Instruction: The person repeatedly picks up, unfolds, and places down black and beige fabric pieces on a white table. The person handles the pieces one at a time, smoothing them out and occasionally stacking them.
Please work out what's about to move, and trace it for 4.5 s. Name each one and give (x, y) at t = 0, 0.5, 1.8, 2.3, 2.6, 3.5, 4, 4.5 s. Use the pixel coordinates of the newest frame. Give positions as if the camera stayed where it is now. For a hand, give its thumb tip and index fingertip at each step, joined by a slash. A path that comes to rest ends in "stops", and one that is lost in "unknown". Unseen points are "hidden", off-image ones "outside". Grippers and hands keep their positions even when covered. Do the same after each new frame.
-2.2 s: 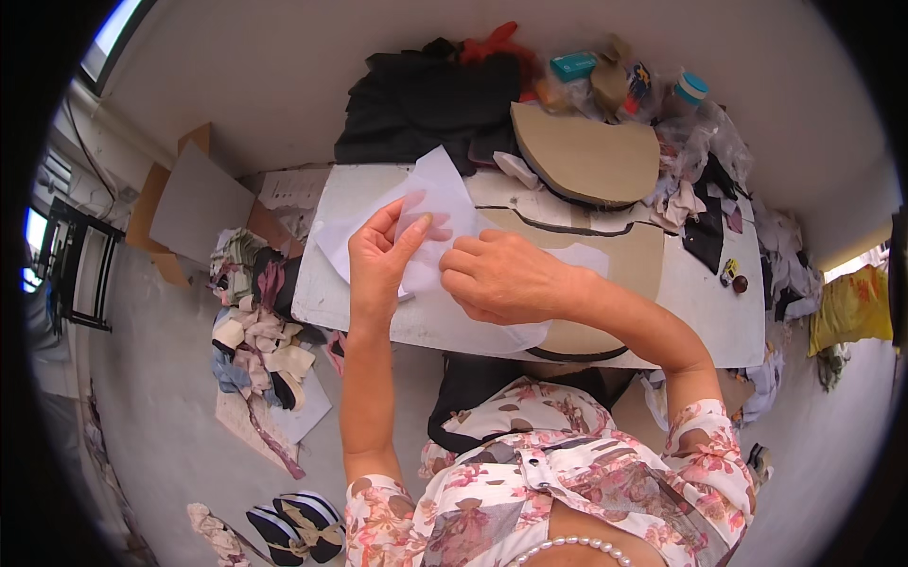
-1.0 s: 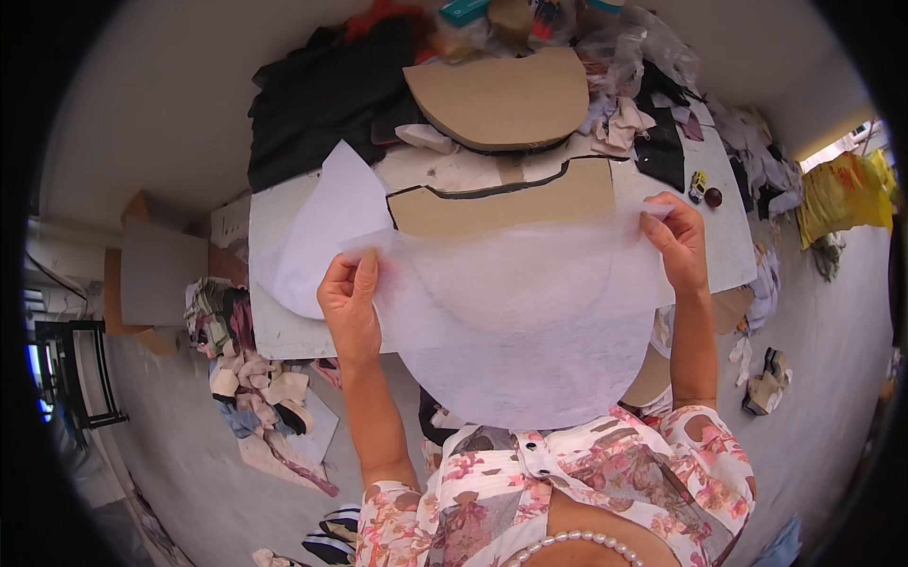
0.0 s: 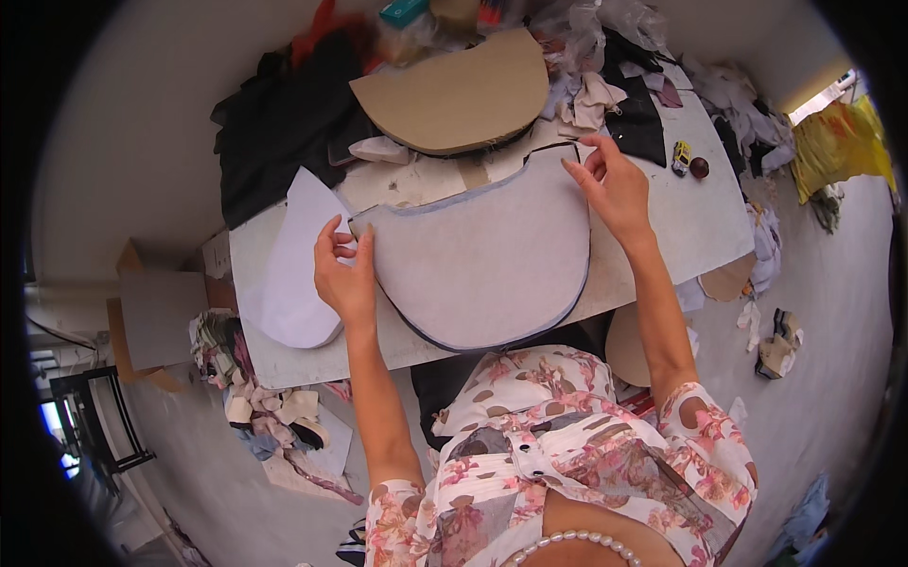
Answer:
beige curved fabric piece: (454, 96) (454, 96) (425, 127) (424, 178) (455, 267) (478, 264) (470, 275) (470, 275)
left hand: (370, 229)/(348, 222) (451, 272)/(426, 223) (354, 123)/(351, 108) (254, 194)/(268, 173) (290, 257)/(304, 231) (375, 230)/(364, 231) (469, 290)/(449, 228) (357, 292)/(335, 258)
right hand: (566, 168)/(583, 145) (520, 234)/(516, 178) (494, 85)/(479, 72) (591, 69)/(566, 67) (617, 144)/(589, 140) (559, 175)/(574, 163) (511, 269)/(495, 209) (374, 273)/(372, 253)

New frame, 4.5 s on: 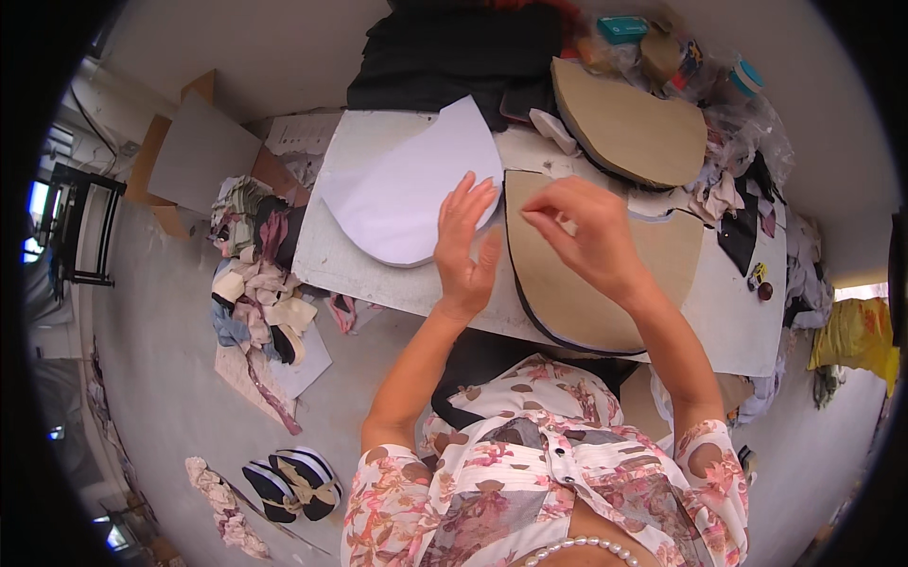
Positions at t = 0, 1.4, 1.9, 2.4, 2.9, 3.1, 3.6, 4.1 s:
white translucent fabric piece: (411, 191) (626, 172) (550, 245) (597, 321) (602, 274) (597, 273) (610, 274) (610, 274)
left hand: (498, 234)/(490, 192) (397, 190)/(416, 155) (498, 206)/(506, 190) (479, 252)/(480, 248) (513, 193)/(500, 203) (515, 190)/(498, 200) (555, 247)/(552, 194) (553, 229)/(540, 176)
right hand: (523, 226)/(530, 208) (617, 158)/(606, 143) (573, 229)/(563, 193) (717, 314)/(725, 301) (691, 242)/(692, 250) (680, 234)/(689, 247) (646, 259)/(669, 213) (630, 161)/(639, 150)

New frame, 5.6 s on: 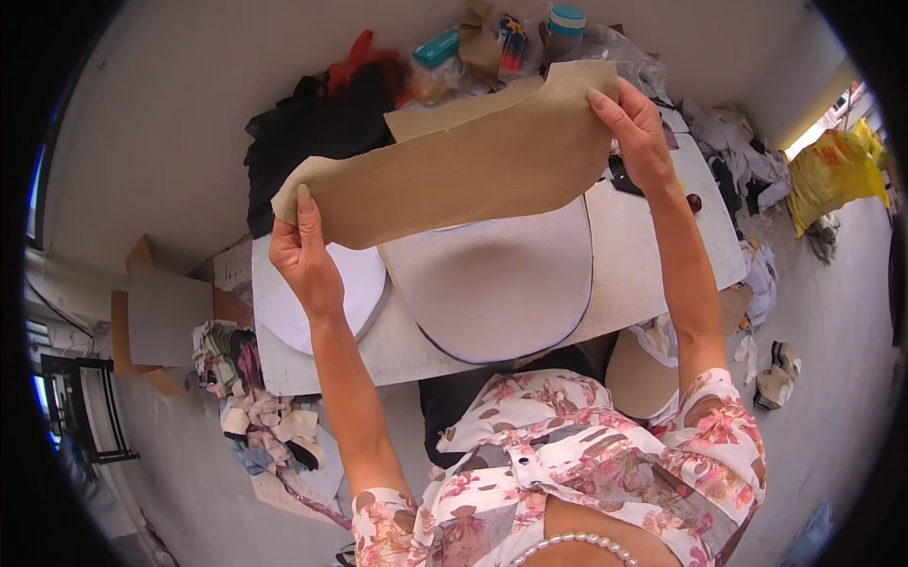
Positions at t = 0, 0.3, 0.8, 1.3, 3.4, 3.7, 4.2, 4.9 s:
beige curved fabric piece: (454, 173) (475, 262) (490, 290) (492, 292) (474, 295) stops
white translucent fabric piece: (340, 291) (340, 291) (340, 291) (340, 291) (362, 166) (431, 184) (413, 294) (475, 334)
left hand: (301, 201)/(311, 179) (312, 269)/(318, 244) (367, 267)/(378, 258) (390, 257)/(387, 262) (310, 330)/(290, 324) (320, 312)/(316, 298) (366, 304)/(371, 281) (356, 332)/(367, 318)
right hand: (592, 98)/(572, 84) (622, 159)/(597, 144) (598, 196)/(583, 193) (569, 207)/(585, 206) (405, 85)/(386, 98) (452, 120)/(443, 125) (436, 340)/(429, 320) (599, 249)/(603, 240)

